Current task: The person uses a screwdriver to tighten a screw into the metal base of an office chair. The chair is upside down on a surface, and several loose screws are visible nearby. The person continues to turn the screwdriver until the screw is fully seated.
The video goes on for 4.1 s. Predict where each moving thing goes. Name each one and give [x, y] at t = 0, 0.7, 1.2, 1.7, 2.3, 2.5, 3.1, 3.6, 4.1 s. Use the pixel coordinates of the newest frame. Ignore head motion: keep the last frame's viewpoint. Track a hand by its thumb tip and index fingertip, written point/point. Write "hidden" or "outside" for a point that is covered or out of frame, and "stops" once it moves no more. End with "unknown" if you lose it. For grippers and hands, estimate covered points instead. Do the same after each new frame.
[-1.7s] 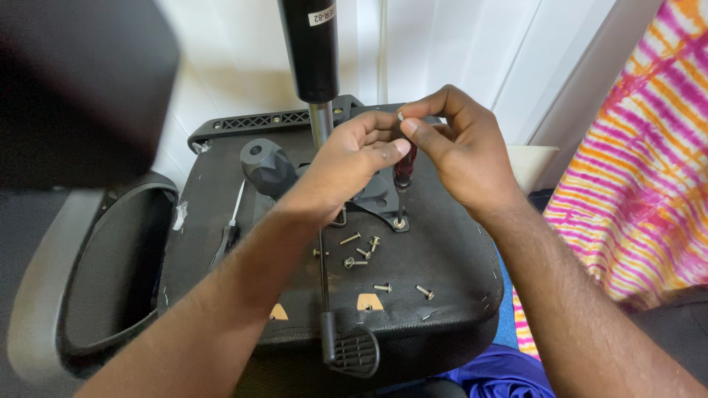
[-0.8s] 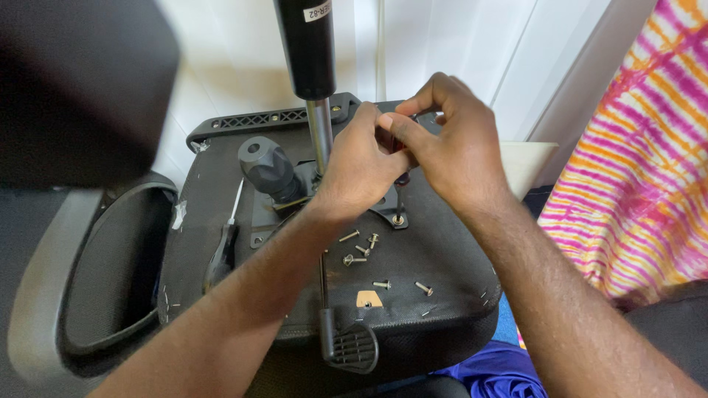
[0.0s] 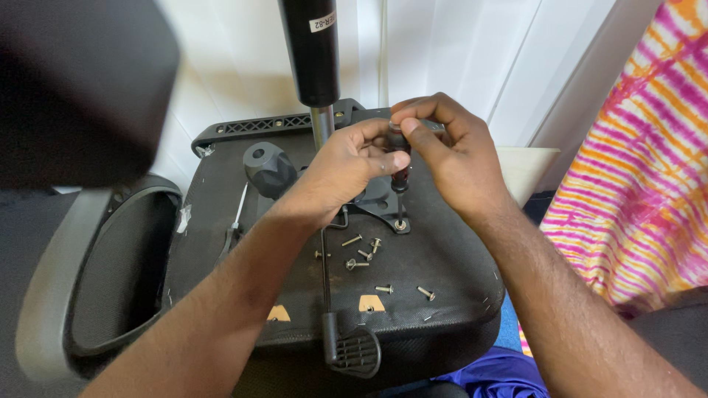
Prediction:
left hand: [405, 159]/[413, 138] [416, 146]/[413, 129] [409, 159]/[414, 140] [414, 156]/[393, 139] [405, 152]/[414, 129] [404, 154]/[408, 137] [419, 155]/[390, 140] [405, 152]/[412, 144] [414, 155]/[394, 137]
right hand: [408, 123]/[401, 123] [400, 121]/[410, 116] [411, 119]/[412, 119] [382, 129]/[406, 125] [417, 117]/[407, 118] [415, 120]/[405, 121] [393, 125]/[403, 119] [411, 120]/[400, 116] [391, 124]/[393, 125]

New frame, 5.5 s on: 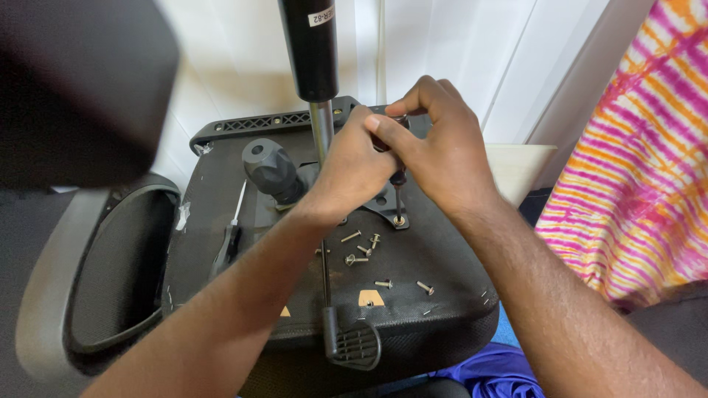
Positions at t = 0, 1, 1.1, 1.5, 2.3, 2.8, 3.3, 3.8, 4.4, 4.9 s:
left hand: [409, 144]/[394, 125] [402, 155]/[407, 141] [405, 157]/[401, 142] [417, 152]/[392, 132] [408, 149]/[416, 139] [415, 147]/[391, 129] [403, 144]/[417, 132] [410, 154]/[403, 139] [410, 147]/[410, 131] [410, 153]/[409, 140]
right hand: [375, 123]/[399, 118] [412, 113]/[403, 119] [405, 111]/[399, 116] [385, 125]/[414, 121] [413, 112]/[407, 117] [388, 119]/[417, 115] [408, 117]/[406, 116] [410, 118]/[405, 119] [396, 123]/[403, 122] [412, 114]/[404, 112]

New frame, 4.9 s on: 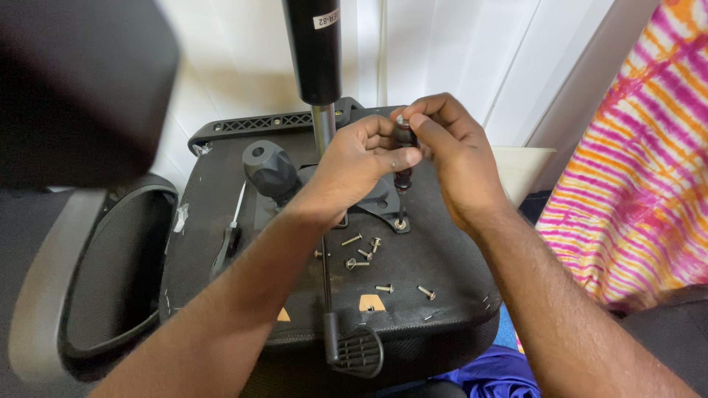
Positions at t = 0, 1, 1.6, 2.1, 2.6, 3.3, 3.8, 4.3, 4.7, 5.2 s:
left hand: [413, 155]/[411, 142] [407, 147]/[413, 142] [411, 157]/[385, 142] [411, 158]/[413, 138] [417, 162]/[398, 139] [413, 158]/[405, 137] [409, 147]/[416, 133] [411, 155]/[409, 139] [423, 160]/[402, 140] [410, 152]/[420, 138]
right hand: [415, 116]/[407, 114] [413, 117]/[410, 119] [382, 130]/[410, 125] [417, 115]/[403, 117] [384, 133]/[401, 129] [400, 130]/[406, 129] [404, 126]/[400, 120] [414, 121]/[402, 120] [398, 129]/[406, 117] [424, 123]/[405, 117]

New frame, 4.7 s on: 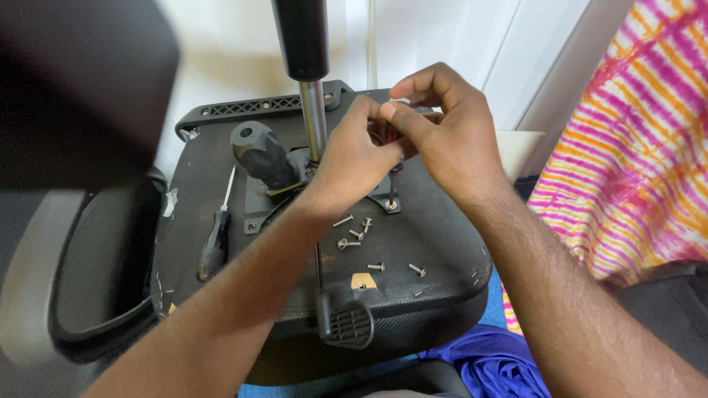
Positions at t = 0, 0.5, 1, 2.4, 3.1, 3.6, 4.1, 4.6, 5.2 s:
left hand: [416, 141]/[394, 121] [402, 132]/[412, 117] [417, 133]/[390, 113] [404, 127]/[397, 108] [415, 133]/[391, 112] [402, 129]/[411, 108] [411, 134]/[394, 115] [399, 128]/[408, 103] [401, 129]/[380, 115]
right hand: [389, 107]/[398, 95] [416, 100]/[396, 95] [392, 100]/[398, 83] [397, 103]/[399, 99] [383, 105]/[407, 101] [395, 97]/[388, 97] [381, 108]/[394, 105] [396, 99]/[390, 97] [371, 109]/[389, 103]

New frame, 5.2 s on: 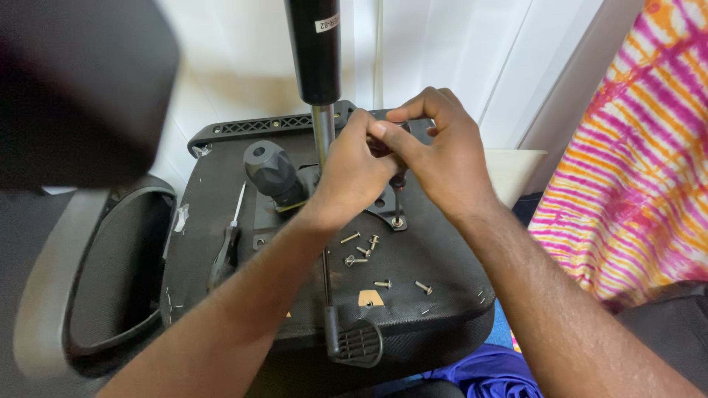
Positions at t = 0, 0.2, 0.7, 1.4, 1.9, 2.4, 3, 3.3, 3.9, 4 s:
left hand: [408, 148]/[388, 134] [405, 150]/[383, 135] [401, 143]/[413, 129] [416, 150]/[389, 143] [407, 152]/[414, 145] [414, 156]/[391, 139] [407, 154]/[406, 138] [418, 157]/[389, 139] [406, 152]/[410, 133] [410, 153]/[407, 137]
right hand: [380, 129]/[397, 124] [380, 123]/[401, 122] [407, 117]/[398, 121] [392, 128]/[402, 126] [406, 118]/[394, 125] [388, 131]/[403, 129] [412, 118]/[402, 119] [393, 129]/[404, 129] [414, 116]/[402, 119] [412, 116]/[401, 117]

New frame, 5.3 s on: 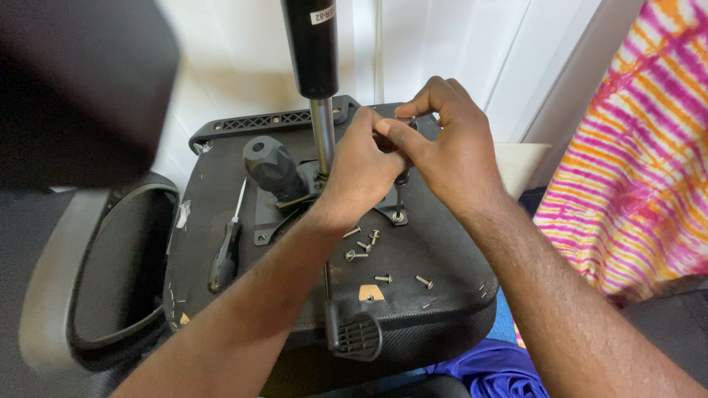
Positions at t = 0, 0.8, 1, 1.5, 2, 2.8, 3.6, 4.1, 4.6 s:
left hand: [412, 148]/[391, 132] [404, 151]/[396, 131] [406, 151]/[382, 139] [398, 148]/[407, 136] [402, 152]/[400, 127] [402, 150]/[390, 131] [400, 152]/[390, 129] [405, 152]/[415, 126] [406, 152]/[404, 135]
right hand: [386, 127]/[410, 121] [387, 122]/[400, 117] [381, 130]/[405, 125] [408, 115]/[403, 114] [388, 116]/[406, 114] [381, 122]/[398, 120] [370, 123]/[391, 120] [385, 123]/[389, 118] [397, 121]/[403, 123]

